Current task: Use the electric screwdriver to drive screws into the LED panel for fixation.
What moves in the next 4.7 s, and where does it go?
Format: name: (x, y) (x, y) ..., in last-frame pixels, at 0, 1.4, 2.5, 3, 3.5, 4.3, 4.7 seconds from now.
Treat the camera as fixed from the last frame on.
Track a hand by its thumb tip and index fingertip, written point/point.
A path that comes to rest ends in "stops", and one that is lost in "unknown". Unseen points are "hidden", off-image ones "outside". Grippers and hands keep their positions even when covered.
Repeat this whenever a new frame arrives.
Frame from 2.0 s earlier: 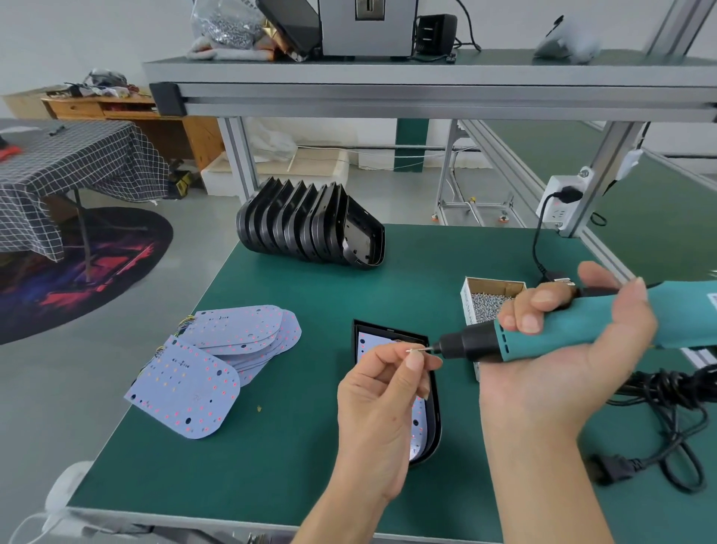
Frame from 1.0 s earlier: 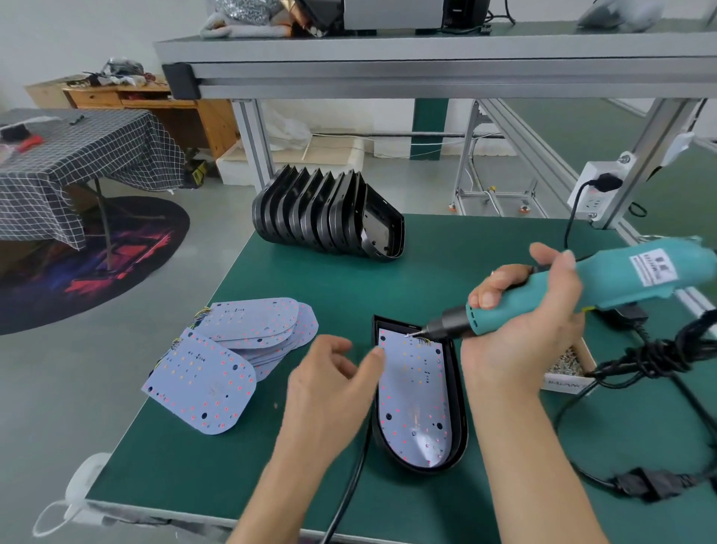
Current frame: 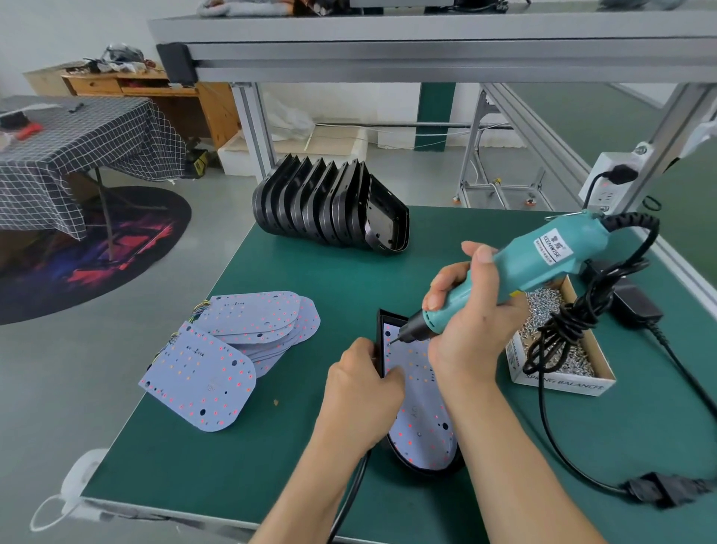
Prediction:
teal electric screwdriver: (510, 273) (496, 271) (475, 357) (552, 429) stops
left hand: (392, 365)/(375, 373) (387, 367)/(374, 377) (372, 327)/(368, 311) (327, 278)/(332, 249) (167, 166)/(192, 117) (433, 283)/(436, 249) (502, 274)/(519, 278)
right hand: (477, 250)/(463, 252) (456, 248)/(445, 263) (474, 367)/(488, 357) outside/(310, 537) outside (502, 298)/(465, 288) (707, 361)/(523, 282)

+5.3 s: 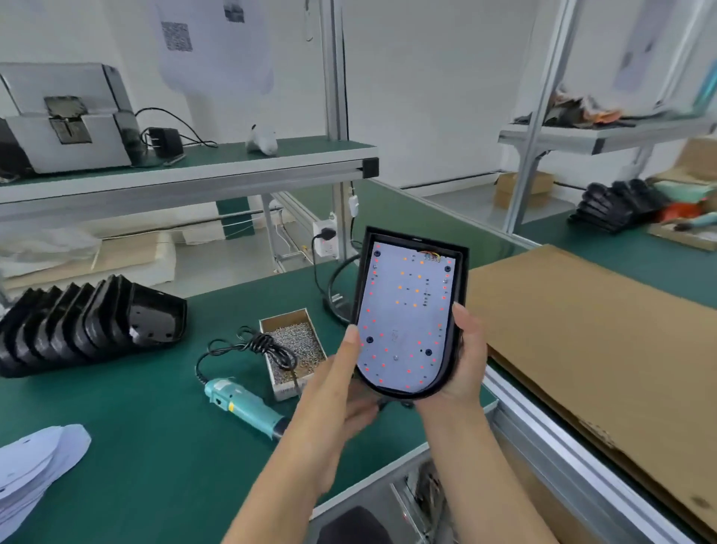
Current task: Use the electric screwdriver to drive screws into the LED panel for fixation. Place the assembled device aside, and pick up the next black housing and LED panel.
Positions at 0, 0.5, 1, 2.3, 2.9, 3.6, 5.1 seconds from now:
black housing with fitted LED panel: (407, 314) (551, 342) (533, 330) hidden hidden hidden hidden
black plastic housing: (155, 316) (155, 316) (155, 316) (155, 316) (160, 312) (145, 364) (112, 481)
left hand: (366, 327)/(371, 339) (521, 326)/(527, 334) (494, 334)/(507, 328) (199, 316)/(220, 323) (143, 456)/(156, 445) (65, 460)/(102, 451) outside
right hand: (435, 303)/(409, 290) (582, 335)/(553, 329) (562, 345)/(541, 354) (243, 315)/(238, 311) (147, 346)/(161, 335) (149, 430)/(157, 423) (127, 532)/(160, 509)

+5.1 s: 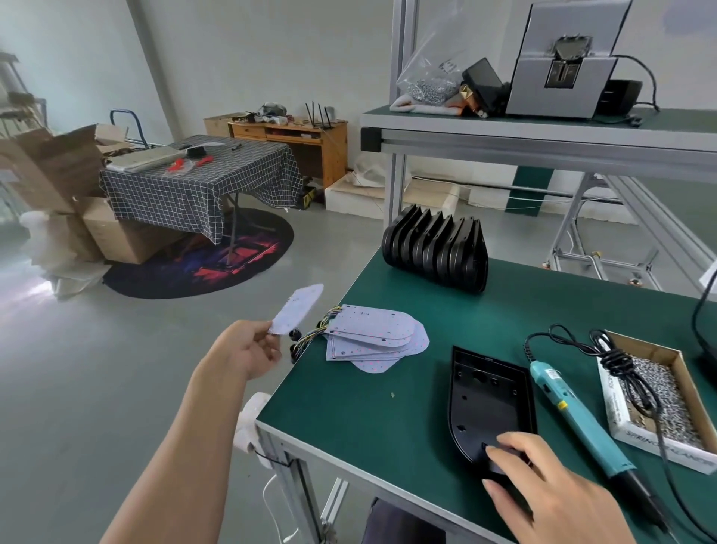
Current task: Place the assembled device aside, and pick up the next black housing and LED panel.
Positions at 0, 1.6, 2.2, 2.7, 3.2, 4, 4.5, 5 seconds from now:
black plastic housing: (492, 408) (520, 424) (520, 424) (520, 424) (497, 415) (518, 413) stops
white LED panel with cable: (297, 308) hidden hidden (560, 390) (614, 389) (661, 401) (684, 401) (677, 416)

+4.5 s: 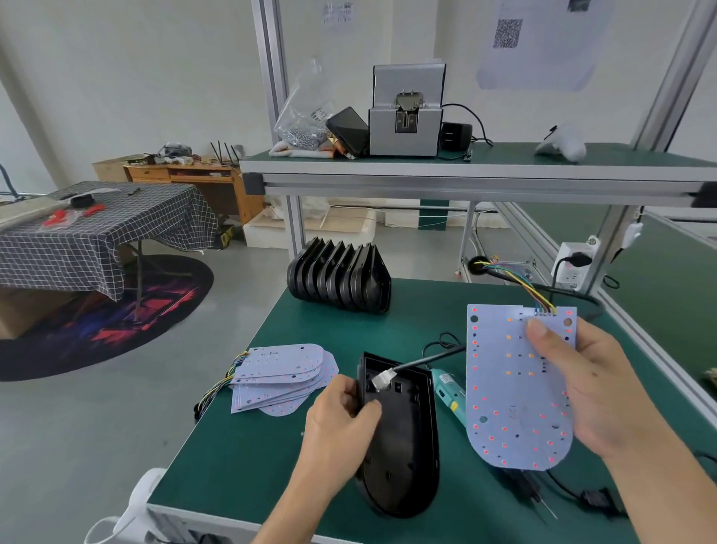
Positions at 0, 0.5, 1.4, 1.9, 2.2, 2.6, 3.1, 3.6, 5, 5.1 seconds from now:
black plastic housing: (399, 435) (389, 434) (392, 413) (409, 387) (502, 286) (540, 183) (428, 306) (426, 367) (417, 374) (423, 375)
white LED panel with cable: (520, 385) (515, 399) (474, 441) (473, 441) (558, 361) (617, 250) (484, 363) (520, 373) (484, 426) (509, 455)
left hand: (374, 401)/(363, 405) (369, 402)/(364, 402) (385, 397)/(389, 391) (345, 343)/(398, 356) (379, 354)/(384, 381) (422, 359)/(400, 390) (391, 254)/(442, 267) (392, 307)/(401, 303) (386, 302)/(367, 336) (393, 300)/(377, 335)
right hand: (536, 327)/(510, 330) (523, 336)/(502, 344) (447, 365)/(446, 390) (483, 379)/(452, 381) (592, 300)/(545, 295) (642, 160)/(608, 172) (484, 291)/(460, 303) (519, 296)/(500, 303) (448, 301)/(444, 325) (433, 311)/(430, 330)

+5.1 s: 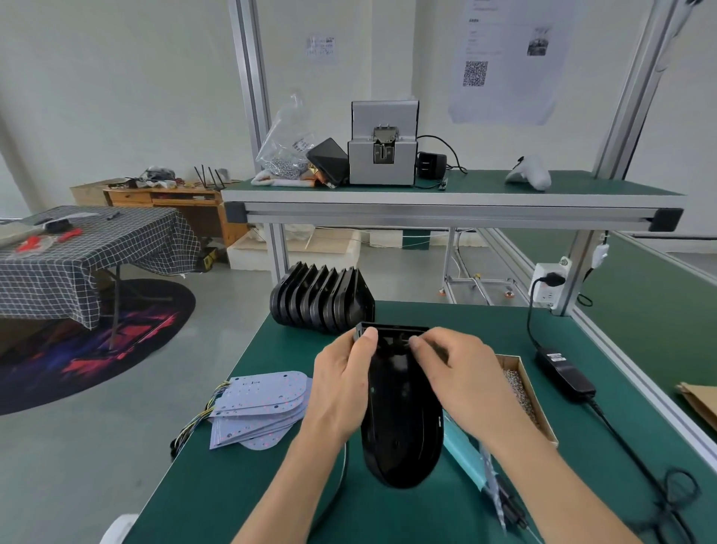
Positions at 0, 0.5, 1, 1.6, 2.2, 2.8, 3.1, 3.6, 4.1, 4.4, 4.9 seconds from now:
black plastic housing: (401, 406) (399, 426) (398, 418) (401, 431) (405, 428) (401, 438) (401, 424) (385, 397) (386, 371) (389, 398) (386, 406)
white LED panel with cable: (491, 482) (454, 496) (448, 504) (447, 503) (446, 498) (445, 494) (458, 490) (437, 448) (438, 428) (451, 426) (451, 430)
left hand: (372, 328)/(358, 363) (382, 333)/(379, 363) (371, 332)/(389, 365) (387, 342)/(373, 372) (390, 343)/(395, 368) (395, 348)/(396, 370) (381, 348)/(399, 370) (362, 344)/(391, 369) (392, 361)/(409, 363) (384, 352)/(410, 371) (386, 355)/(417, 371)
right hand: (412, 338)/(411, 356) (388, 351)/(395, 349) (398, 356)/(402, 348) (391, 361)/(391, 369) (399, 363)/(387, 354) (396, 379)/(384, 383) (433, 356)/(430, 339) (441, 351)/(421, 351) (446, 334)/(428, 348) (437, 349)/(441, 306) (430, 355)/(439, 360)

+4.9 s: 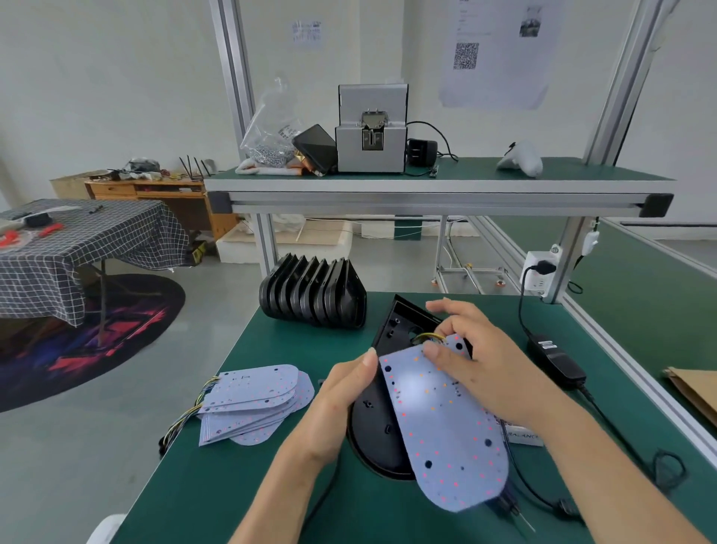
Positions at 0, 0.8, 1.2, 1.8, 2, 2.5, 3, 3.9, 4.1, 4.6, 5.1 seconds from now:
black plastic housing: (378, 398) (414, 392) (416, 394) (415, 392) (415, 390) (405, 403) (404, 406) (407, 413) (405, 409) (423, 421) (489, 388)
white LED panel with cable: (444, 422) (414, 377) (416, 384) (413, 387) (412, 388) (403, 403) (402, 405) (404, 412) (402, 407) (417, 421) hidden
left hand: (377, 347)/(409, 362) (393, 347)/(417, 355) (410, 368)/(423, 368) (402, 365)/(418, 365) (400, 364)/(415, 363) (389, 359)/(404, 370) (391, 358)/(400, 373) (396, 357)/(381, 396) (392, 355)/(376, 392) (390, 358)/(406, 349) (403, 375)/(407, 356)
right hand: (422, 346)/(431, 351) (440, 306)/(443, 317) (437, 315)/(447, 321) (431, 338)/(453, 321) (434, 333)/(441, 312) (421, 343)/(419, 330) (414, 344)/(418, 331) (418, 349)/(419, 338) (413, 355)/(419, 332) (425, 359)/(413, 357) (470, 353)/(444, 359)

